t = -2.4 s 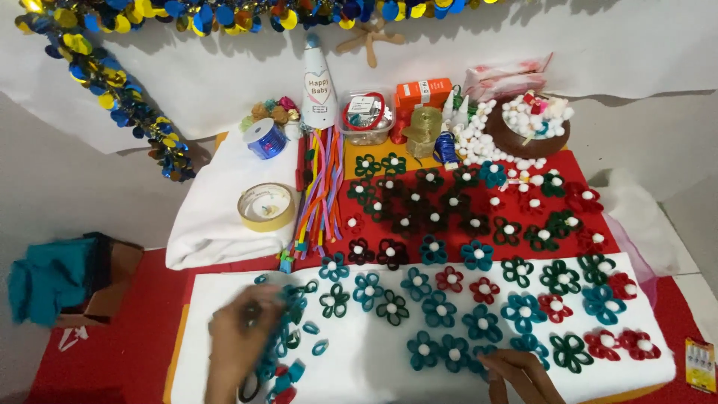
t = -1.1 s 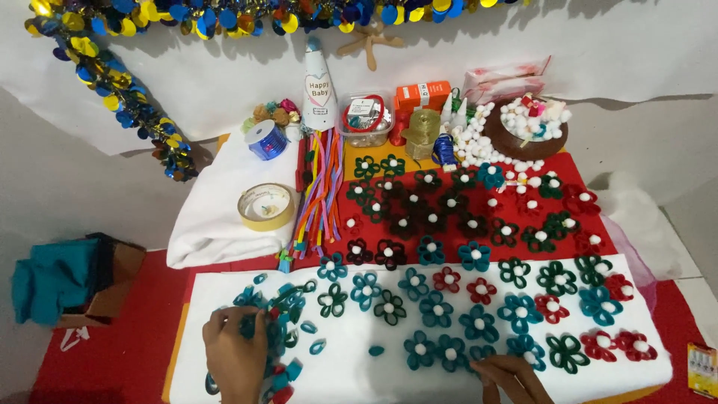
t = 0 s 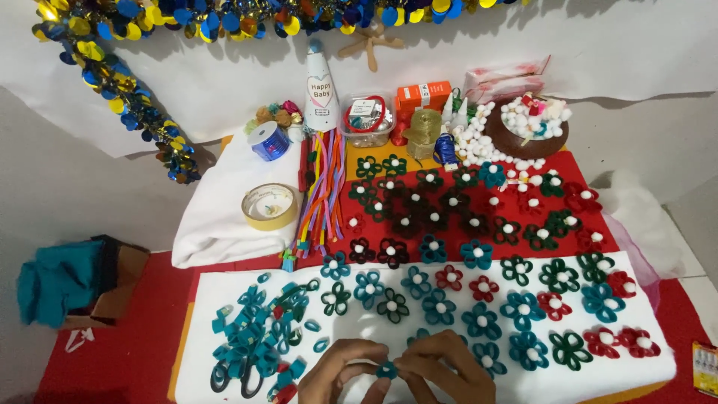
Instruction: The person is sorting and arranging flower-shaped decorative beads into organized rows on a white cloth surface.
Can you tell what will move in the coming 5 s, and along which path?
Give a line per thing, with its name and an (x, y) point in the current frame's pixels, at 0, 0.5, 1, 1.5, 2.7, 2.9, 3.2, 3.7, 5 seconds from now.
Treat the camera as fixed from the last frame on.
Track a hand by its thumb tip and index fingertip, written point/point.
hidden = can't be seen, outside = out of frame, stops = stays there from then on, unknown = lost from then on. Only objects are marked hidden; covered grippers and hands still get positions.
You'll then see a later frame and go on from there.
teal petal loop: (386, 369) (389, 371) (397, 343) (405, 341) (380, 347) stops
left hand: (392, 377)/(385, 346) (393, 374)/(387, 363) (379, 365)/(369, 338) (380, 347)/(377, 334) (368, 361)/(372, 336) (369, 363)/(372, 337) (370, 360)/(371, 338) (371, 359)/(370, 338) (336, 345)/(337, 328)
right hand: (389, 363)/(389, 363) (381, 362)/(383, 364) (408, 345)/(406, 336) (415, 346)/(413, 338) (387, 360)/(387, 352) (387, 360)/(387, 352) (385, 358)/(385, 356) (390, 360)/(385, 344) (380, 364)/(374, 354)

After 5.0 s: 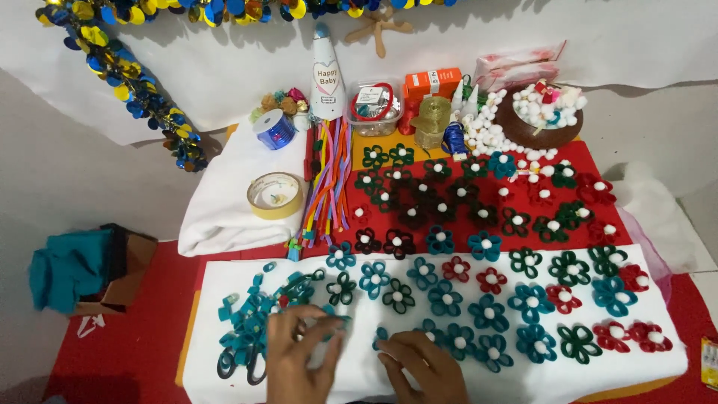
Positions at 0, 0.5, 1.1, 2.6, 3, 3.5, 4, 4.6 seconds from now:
teal petal loop with pale tip: (340, 322) (364, 329) hidden hidden (343, 346) stops
teal petal loop: hidden hidden hidden hidden hidden hidden (251, 320) (371, 352)
left hand: (341, 335)/(342, 318) (376, 349)/(380, 347) (370, 347)/(369, 331) (380, 350)/(383, 323) (358, 342)/(350, 310) (266, 318)/(257, 306) (264, 307)/(257, 301) (364, 348)/(363, 343)
right hand: (385, 355)/(379, 345) (388, 351)/(386, 343) (391, 343)/(389, 337) (390, 344)/(399, 349) (403, 341)/(405, 341) (428, 332)/(431, 327) (423, 338)/(426, 332) (381, 357)/(377, 346)

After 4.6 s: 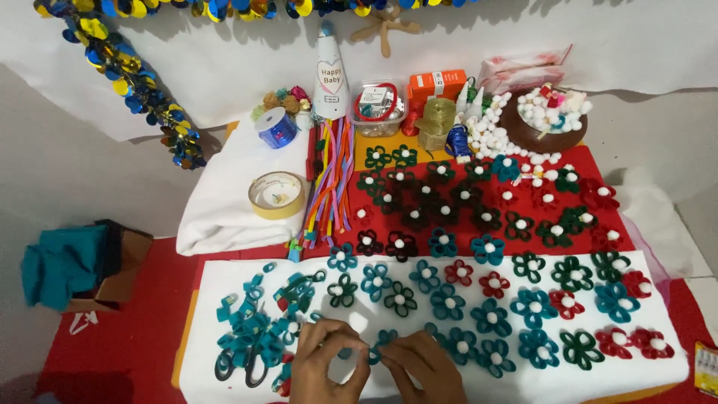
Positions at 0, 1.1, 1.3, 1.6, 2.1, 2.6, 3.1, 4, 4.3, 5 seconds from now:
teal petal loop: hidden hidden hidden hidden hidden hidden (249, 337) (364, 350) (371, 343) hidden
left hand: (367, 351)/(366, 346) (334, 346)/(332, 328) (317, 347)/(314, 328) (332, 363)/(329, 352) (257, 336)/(241, 334) (258, 334)/(246, 321) (265, 327)/(260, 320) (366, 355)/(364, 344) (378, 360)/(374, 346) (386, 347)/(394, 335)
right hand: (384, 360)/(380, 348) (396, 353)/(393, 353) (397, 350)/(400, 353) (413, 349)/(403, 346) (428, 347)/(419, 344) (412, 353)/(402, 351) (408, 355)/(397, 356) (392, 351)/(391, 357) (445, 332)/(448, 317) (447, 333)/(448, 322)

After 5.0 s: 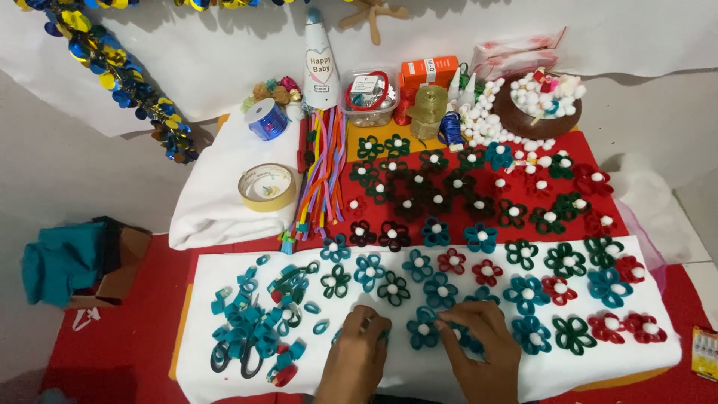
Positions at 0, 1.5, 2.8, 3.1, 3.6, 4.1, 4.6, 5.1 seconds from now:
left hand: (380, 338)/(388, 326) (362, 347)/(361, 342) (360, 342)/(360, 333) (361, 340)/(360, 332) (361, 339)/(359, 334) (364, 345)/(357, 328) (371, 354)/(366, 341) (371, 353)/(366, 340)
right hand: (439, 322)/(440, 311) (393, 330)/(392, 327) (381, 330)/(383, 328) (375, 340)/(383, 340) (374, 336)/(381, 338) (385, 321)/(382, 321) (394, 314)/(384, 304) (395, 305)/(386, 309)

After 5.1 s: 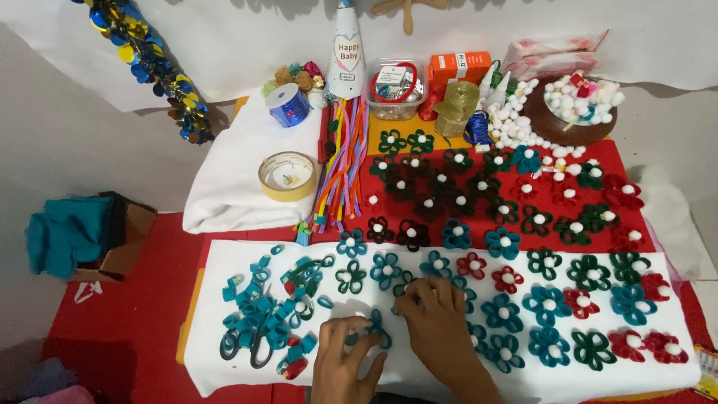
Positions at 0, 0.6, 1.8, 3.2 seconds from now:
left hand: (384, 352)/(381, 339) (380, 347)/(384, 344) (350, 341)/(340, 316) (366, 340)/(375, 317)
right hand: (412, 305)/(402, 309) (399, 321)/(389, 314) (393, 325)/(390, 315) (378, 335)/(371, 301)

